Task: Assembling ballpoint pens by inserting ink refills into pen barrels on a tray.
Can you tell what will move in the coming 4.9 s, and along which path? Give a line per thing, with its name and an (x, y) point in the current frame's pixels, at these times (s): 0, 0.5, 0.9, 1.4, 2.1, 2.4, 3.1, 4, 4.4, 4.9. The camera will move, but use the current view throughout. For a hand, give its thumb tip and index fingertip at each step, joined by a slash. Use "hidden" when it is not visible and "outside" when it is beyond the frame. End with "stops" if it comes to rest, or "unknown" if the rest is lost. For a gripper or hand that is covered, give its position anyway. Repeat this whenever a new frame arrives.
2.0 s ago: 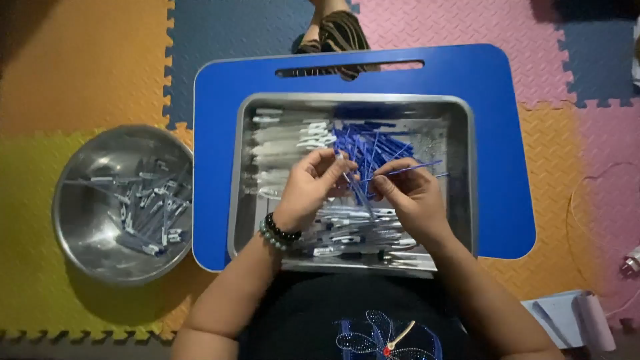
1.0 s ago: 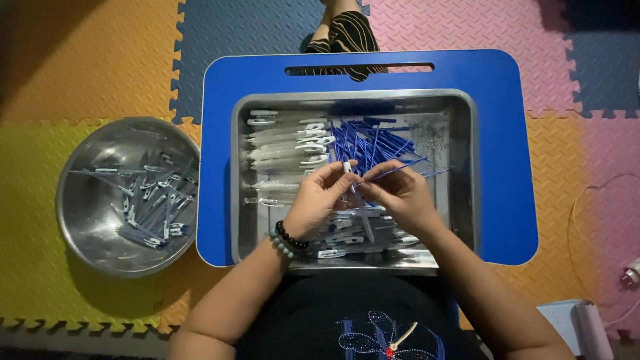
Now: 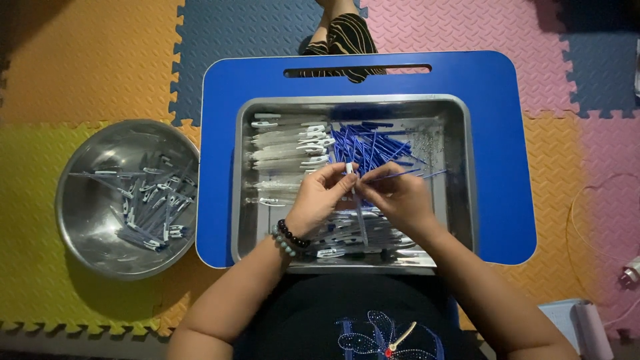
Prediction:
clear pen barrel with white clip: (357, 204) (354, 201) (359, 212) (354, 225) (351, 226) (343, 219) (288, 122) (289, 130) stops
clear pen barrel with white clip: hidden hidden hidden hidden hidden hidden (358, 212) (362, 216) (363, 191) (363, 201)
blue ink refill: (389, 177) (392, 160) hidden hidden hidden hidden hidden hidden hidden hidden
blue ink refill: hidden hidden hidden hidden (364, 193) (369, 185) (464, 133) (466, 138) (443, 155) (403, 175)
blue pen plunger: hidden hidden (367, 175) (398, 157) hidden hidden hidden hidden hidden hidden
left hand: (354, 172)/(355, 164) (350, 165)/(354, 160) (366, 183)/(370, 180) (365, 194)/(371, 191) (362, 186)/(369, 179) (360, 187)/(364, 181) (263, 112)/(255, 110) (362, 212)/(363, 209) (365, 189)/(365, 170) (366, 194)/(362, 176)
right hand: (362, 191)/(366, 178) (371, 181)/(382, 140) (366, 172)/(365, 176) (415, 140)/(405, 142) (379, 163)/(375, 168) (391, 155)/(384, 157) (446, 140)/(450, 138) (454, 139)/(454, 137) (405, 165)/(413, 157) (371, 187)/(379, 176)

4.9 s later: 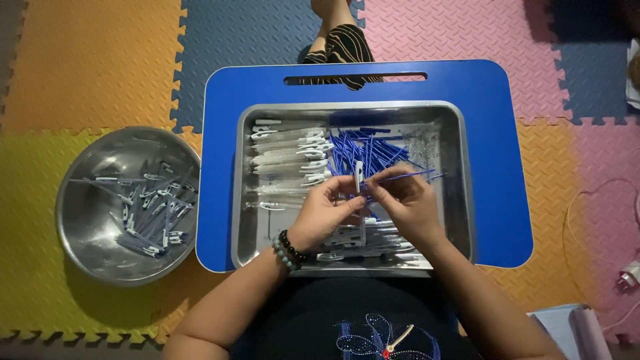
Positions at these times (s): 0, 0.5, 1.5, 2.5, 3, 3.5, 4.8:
clear pen barrel with white clip: (361, 203) (361, 204) (367, 219) (360, 217) (356, 223) (353, 221) hidden
blue ink refill: (400, 177) (396, 186) (394, 204) hidden hidden hidden hidden
blue ink refill: hidden hidden hidden hidden (389, 176) (386, 175) (460, 138)
left hand: (364, 197)/(359, 179) (363, 198)/(357, 182) (372, 214)/(374, 198) (366, 205)/(367, 187) (363, 204)/(368, 195) (360, 203)/(364, 192) (338, 231)/(333, 230)
right hand: (369, 190)/(376, 179) (363, 192)/(373, 182) (379, 175)/(377, 179) (386, 169)/(378, 163) (409, 155)/(400, 158) (406, 158)/(398, 158) (452, 140)/(453, 137)

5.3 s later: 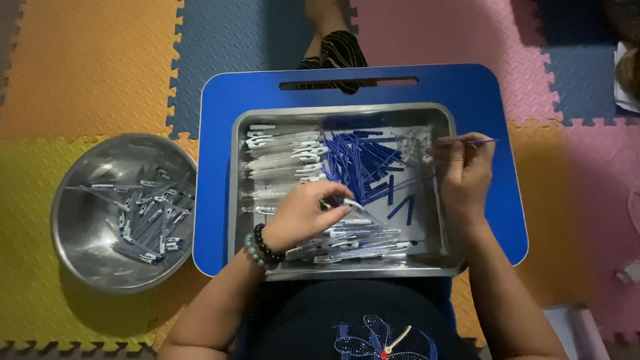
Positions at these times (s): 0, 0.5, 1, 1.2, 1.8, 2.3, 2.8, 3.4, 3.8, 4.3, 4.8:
clear pen barrel with white clip: (362, 211) (349, 210) (347, 212) (347, 213) (346, 212) (346, 213) (347, 220) (346, 232) (342, 237) stops
blue ink refill: (465, 142) (384, 177) (387, 185) (385, 192) (381, 196) (370, 217) hidden hidden hidden hidden hidden
blue pen plunger: hidden (340, 167) (342, 170) (342, 169) (342, 171) (342, 169) (354, 176) (369, 186) (412, 157) hidden hidden
left hand: (346, 209)/(350, 196) (340, 178)/(348, 164) (344, 182)/(350, 164) (343, 182)/(348, 165) (343, 183)/(346, 167) (343, 184)/(341, 170) (354, 195)/(354, 182) (358, 208)/(360, 194) (357, 209)/(364, 187) (354, 203)/(360, 188) (354, 199)/(356, 194)
right hand: (462, 142)/(459, 138) (370, 185)/(371, 179) (356, 198)/(366, 186) (354, 202)/(364, 191) (354, 206)/(361, 196) (345, 203)/(344, 204) (367, 182)/(364, 171) (376, 176)/(369, 176) (433, 145)/(423, 144) (373, 174)/(365, 180) (383, 166)/(378, 172)

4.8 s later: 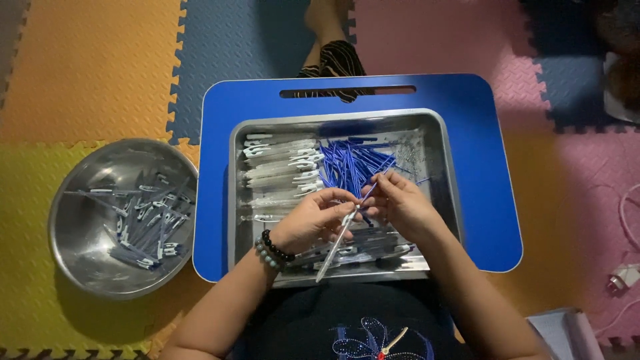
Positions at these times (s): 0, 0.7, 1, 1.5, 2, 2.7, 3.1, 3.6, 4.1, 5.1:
clear pen barrel with white clip: (337, 243) (332, 213) (290, 159) (283, 151) (280, 153) (277, 157) (278, 156) hidden hidden hidden
clear pen barrel with white clip: hidden hidden hidden hidden (343, 223) (343, 223) (343, 223) (343, 223) (349, 230) (348, 205)
blue ink refill: (370, 192) (384, 174) (382, 185) (399, 170) (417, 155) (435, 163) (436, 162) (424, 164) (402, 161) (388, 182)
left hand: (352, 204)/(354, 199) (329, 178)/(330, 173) (266, 142)/(265, 142) (265, 158)/(259, 148) (290, 175)/(293, 162) (326, 191)/(335, 179) (265, 161)/(276, 161) (340, 208)/(340, 213) (353, 215)/(353, 212) (355, 199)/(350, 169)
right hand: (381, 172)/(375, 178) (385, 174)/(381, 166) (379, 195)/(378, 187) (342, 215)/(347, 209) (415, 165)/(421, 157) (432, 165)/(428, 164) (432, 168)/(427, 169) (422, 168)/(411, 171) (384, 164)/(382, 162) (353, 194)/(358, 183)

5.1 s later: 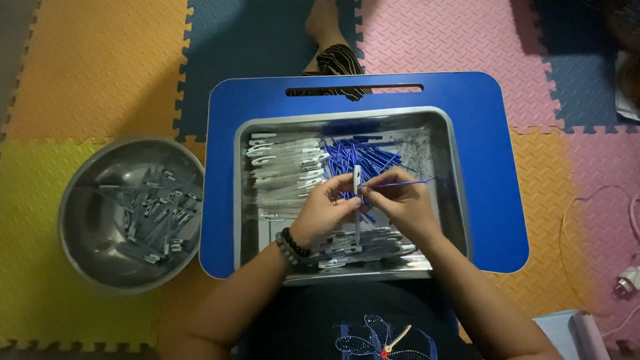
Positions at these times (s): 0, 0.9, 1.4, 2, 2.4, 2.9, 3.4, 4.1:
clear pen barrel with white clip: (357, 207) (361, 206) (368, 218) (362, 237) (359, 229) (352, 227) (350, 226) (295, 155)
blue ink refill: hidden hidden hidden hidden hidden (373, 190) (377, 185) (450, 146)
blue pen plunger: hidden hidden (383, 178) (417, 155) hidden hidden hidden hidden
left hand: (364, 201)/(358, 171) (369, 199)/(364, 174) (373, 218)/(375, 188) (366, 232)/(376, 204) (366, 211)/(372, 188) (362, 204)/(369, 192) (357, 201)/(366, 194) (282, 168)/(298, 152)
right hand: (362, 196)/(368, 185) (376, 189)/(381, 174) (384, 180)/(379, 182) (433, 142)/(424, 143) (382, 174)/(374, 172) (382, 177)/(376, 185) (394, 166)/(382, 171) (441, 150)/(440, 146)

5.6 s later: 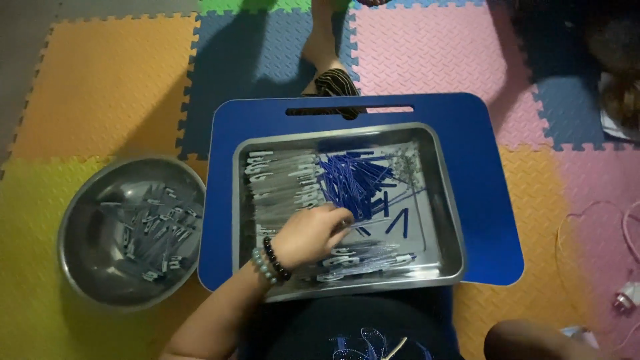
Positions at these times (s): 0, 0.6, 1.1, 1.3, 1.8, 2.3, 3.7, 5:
clear pen barrel with white clip: (355, 226) (362, 217) (340, 210) (334, 213) (342, 216) (346, 212) (343, 214) (337, 208)
blue ink refill: hidden hidden hidden (387, 171) (376, 186) (377, 185) (376, 187) (379, 177)
left hand: (344, 232)/(346, 224) (359, 219)/(356, 197) (348, 199)/(339, 188) (340, 191)/(339, 181) (348, 215)/(345, 183) (351, 215)/(345, 181) (352, 211)/(345, 181) (343, 205)/(340, 181)

